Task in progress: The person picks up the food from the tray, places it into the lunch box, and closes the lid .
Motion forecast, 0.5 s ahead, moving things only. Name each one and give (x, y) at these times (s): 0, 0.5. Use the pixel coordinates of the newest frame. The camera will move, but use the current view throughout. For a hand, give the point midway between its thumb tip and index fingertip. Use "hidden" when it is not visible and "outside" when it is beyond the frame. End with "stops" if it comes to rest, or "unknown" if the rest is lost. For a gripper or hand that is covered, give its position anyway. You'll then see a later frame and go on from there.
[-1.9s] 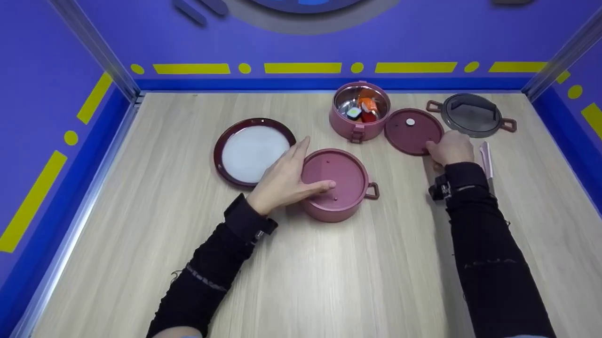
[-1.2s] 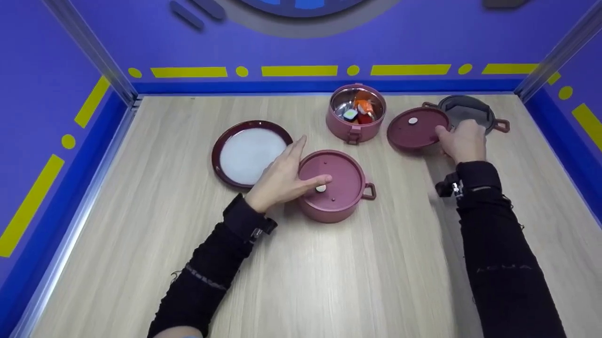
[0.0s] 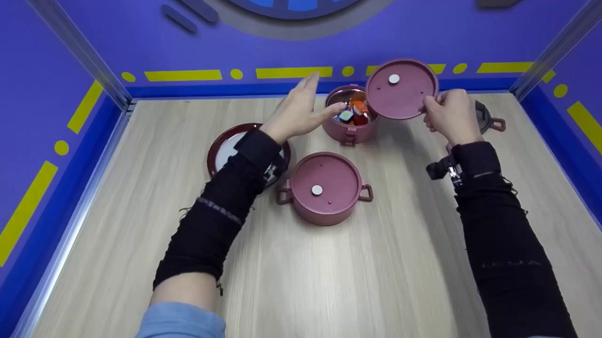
pink round lid with white valve: (402, 89) (365, 87)
right hand: (427, 110) (394, 106)

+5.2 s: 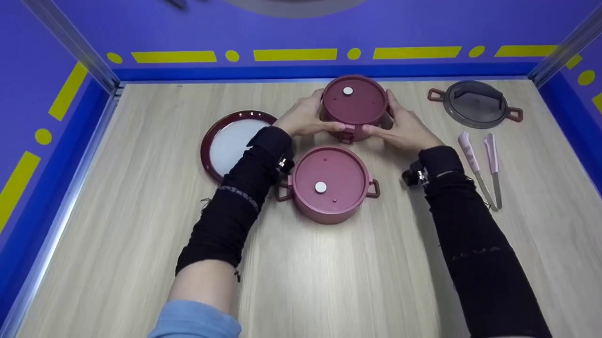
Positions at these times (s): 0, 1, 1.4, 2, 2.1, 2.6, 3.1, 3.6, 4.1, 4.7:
pink round lid with white valve: (355, 100) (353, 93) (354, 88) (346, 117) (344, 126) (334, 157) (334, 164) stops
pink steel-lined lunch box tier: (354, 112) (353, 106) (353, 102) (344, 130) (342, 140) (333, 168) (333, 175) stops
left hand: (341, 111) (339, 105) (336, 100) (325, 130) (322, 140) (313, 167) (312, 175) (307, 189) (312, 192) (306, 189)
right hand: (379, 110) (369, 111) (373, 106) (372, 139) (370, 149) (364, 178) (365, 187) (382, 147) (369, 143) (373, 156)

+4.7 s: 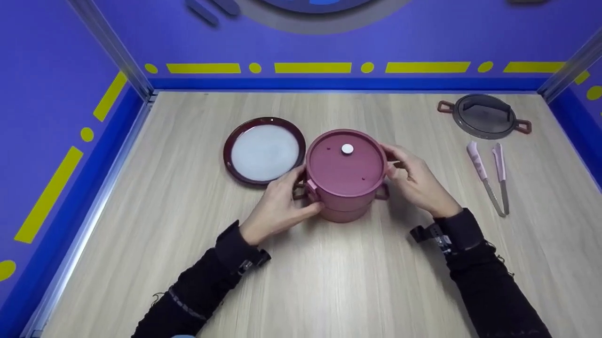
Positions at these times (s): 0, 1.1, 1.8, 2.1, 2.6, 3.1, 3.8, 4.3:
left hand: (319, 187) (309, 171) (299, 182) (302, 185) (302, 163) (316, 149) (319, 154) (319, 153)
right hand: (382, 158) (384, 177) (391, 184) (386, 186) (396, 160) (376, 153) (374, 158) (374, 158)

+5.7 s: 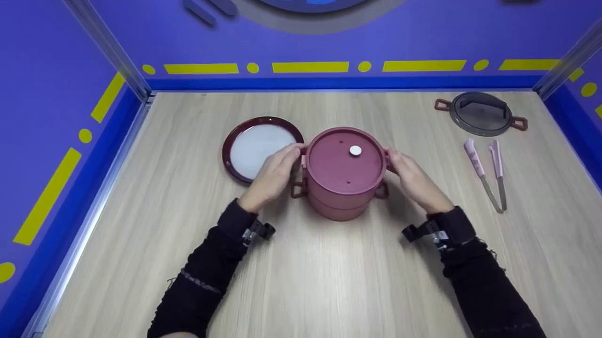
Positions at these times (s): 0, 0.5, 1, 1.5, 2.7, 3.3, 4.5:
left hand: (309, 153) (301, 192) (296, 195) (297, 195) (304, 190) (309, 188) (322, 165)
right hand: (383, 152) (384, 191) (385, 198) (388, 198) (381, 191) (380, 189) (482, 100)

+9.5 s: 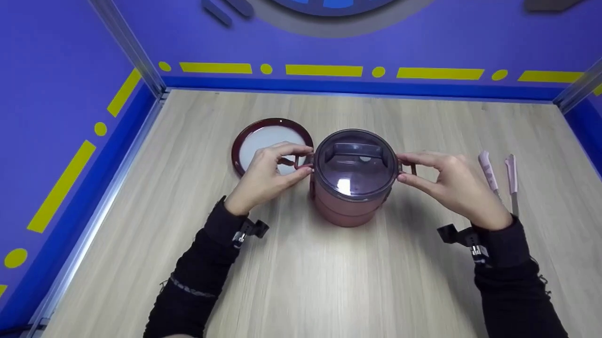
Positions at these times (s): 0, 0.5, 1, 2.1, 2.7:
left hand: (316, 164) (319, 169) (322, 141) (329, 144) (329, 145)
right hand: (400, 171) (396, 173) (392, 143) (386, 144) (385, 145)

